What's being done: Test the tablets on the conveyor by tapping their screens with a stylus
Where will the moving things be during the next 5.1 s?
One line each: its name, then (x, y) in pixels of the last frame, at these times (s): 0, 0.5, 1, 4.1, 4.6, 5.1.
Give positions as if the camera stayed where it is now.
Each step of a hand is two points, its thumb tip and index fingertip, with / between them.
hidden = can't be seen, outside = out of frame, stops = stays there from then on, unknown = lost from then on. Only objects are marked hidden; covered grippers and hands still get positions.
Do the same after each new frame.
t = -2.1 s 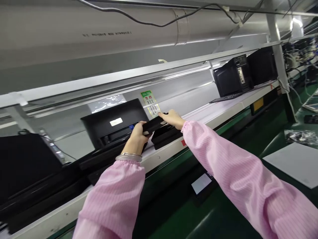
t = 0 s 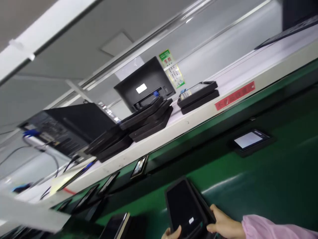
tablet in black foam tray: (184, 209) hidden hidden (214, 53) (193, 80) (192, 85)
tablet in taped black foam tray: (197, 207) (215, 183) (214, 182) (220, 65) (196, 88) (196, 92)

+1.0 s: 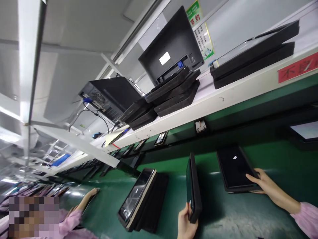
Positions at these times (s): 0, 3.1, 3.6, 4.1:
tablet in black foam tray: hidden outside (243, 32) (240, 41)
tablet in taped black foam tray: (237, 169) outside (245, 47) (243, 54)
right hand: (248, 172)/(252, 170) outside outside outside/(256, 16)

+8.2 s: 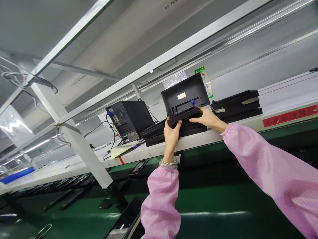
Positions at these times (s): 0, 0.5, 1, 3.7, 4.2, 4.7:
black foam tablet tray: (184, 116) (185, 119) (187, 119) (190, 117) stops
right hand: (190, 120)/(190, 112) (191, 119)/(191, 113) (192, 117)/(193, 112) (193, 110)/(197, 110) (193, 123)/(194, 109) (166, 134)/(167, 130)

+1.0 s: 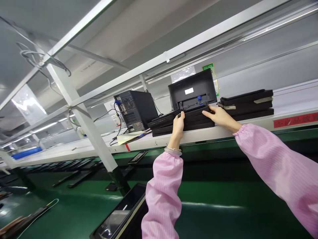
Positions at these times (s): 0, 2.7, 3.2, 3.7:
right hand: (200, 111)/(202, 108) (203, 105)/(205, 106) (203, 116)/(204, 103) (172, 127)/(173, 122)

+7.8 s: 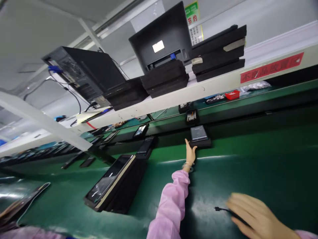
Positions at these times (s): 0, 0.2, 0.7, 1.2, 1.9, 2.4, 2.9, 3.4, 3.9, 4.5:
lit tablet on foam pad: (199, 135) (199, 134) (193, 135) (212, 182) (213, 183) (212, 183) (209, 183) (210, 185) (213, 186) (207, 185)
black cable with plug: (220, 209) (220, 209) (229, 175) (230, 166) (233, 170) (232, 169) (225, 168) (225, 169) (226, 172) (226, 172)
left hand: (196, 145)/(190, 140) (195, 140)/(196, 140) (183, 136)/(182, 138) (190, 170)/(192, 167) (200, 205)/(191, 167) (200, 201)/(192, 168) (202, 203)/(191, 167) (202, 205)/(189, 166) (200, 197)/(188, 165) (220, 186)/(216, 190)
right hand: (230, 218)/(224, 203) (223, 206)/(218, 203) (231, 177)/(231, 180) (232, 165)/(232, 167) (236, 169)/(238, 174) (236, 168)/(238, 173) (229, 168)/(227, 173) (233, 171)/(232, 175) (237, 176)/(238, 166) (235, 166)/(231, 163)

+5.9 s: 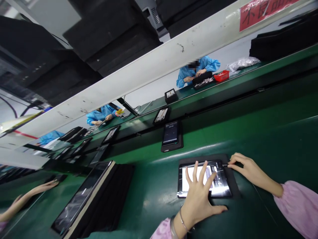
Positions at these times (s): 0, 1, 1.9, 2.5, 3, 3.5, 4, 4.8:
lit tablet on foam pad: (205, 179) (205, 179) (212, 178) (235, 113) (261, 95) stops
lit tablet on foam pad: (171, 134) (171, 134) (171, 134) (171, 134) (171, 134) (194, 119) (195, 147) (197, 182)
black cable with plug: (227, 165) (229, 164) hidden hidden (282, 141) (279, 142) (275, 143) (227, 167)
left hand: (223, 213)/(217, 173) (233, 201)/(223, 170) (202, 182)/(205, 165) (231, 128)/(218, 112) (199, 142)/(182, 130) (190, 132)/(188, 132) unknown

